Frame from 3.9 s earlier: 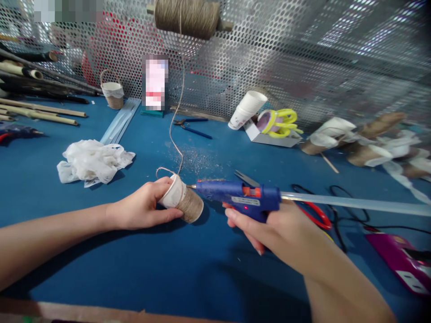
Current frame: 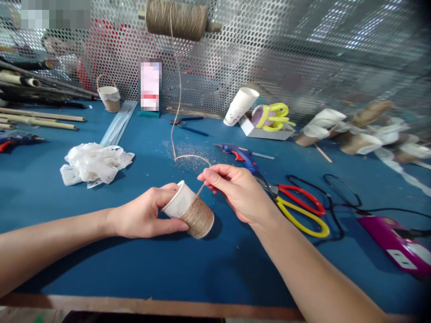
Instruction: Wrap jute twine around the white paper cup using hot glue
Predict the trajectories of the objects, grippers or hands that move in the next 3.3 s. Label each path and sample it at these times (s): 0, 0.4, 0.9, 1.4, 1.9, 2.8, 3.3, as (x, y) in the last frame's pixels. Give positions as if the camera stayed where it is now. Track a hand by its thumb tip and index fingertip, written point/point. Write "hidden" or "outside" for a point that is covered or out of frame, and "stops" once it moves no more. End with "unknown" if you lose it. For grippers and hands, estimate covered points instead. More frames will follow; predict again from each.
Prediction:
white paper cup partly wrapped in twine: (191, 211) (189, 208) (192, 211) (192, 212) (191, 208) (184, 205) (183, 205)
left hand: (187, 226)/(184, 226) (185, 221)/(183, 220) (186, 228)/(187, 228) (186, 231)/(186, 231) (186, 228)/(186, 218) (186, 218)/(186, 208) (185, 217)/(186, 206)
right hand: (199, 172)/(198, 179) (207, 168)/(205, 177) (196, 175)/(195, 184) (188, 180)/(196, 193) (191, 176)/(198, 190) (194, 182)/(200, 194) (191, 184)/(194, 194)

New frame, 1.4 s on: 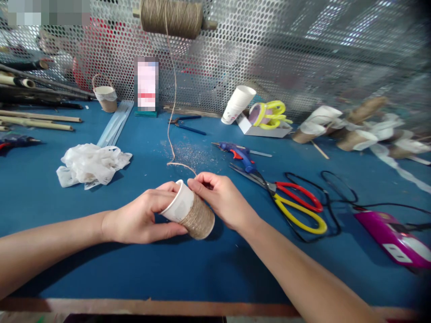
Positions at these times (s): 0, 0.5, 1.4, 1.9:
white paper cup partly wrapped in twine: (191, 212) (189, 208) (182, 205) (181, 204)
left hand: (184, 231)/(185, 231) (184, 228)/(185, 218) (184, 218)/(184, 208) (183, 217)/(184, 205)

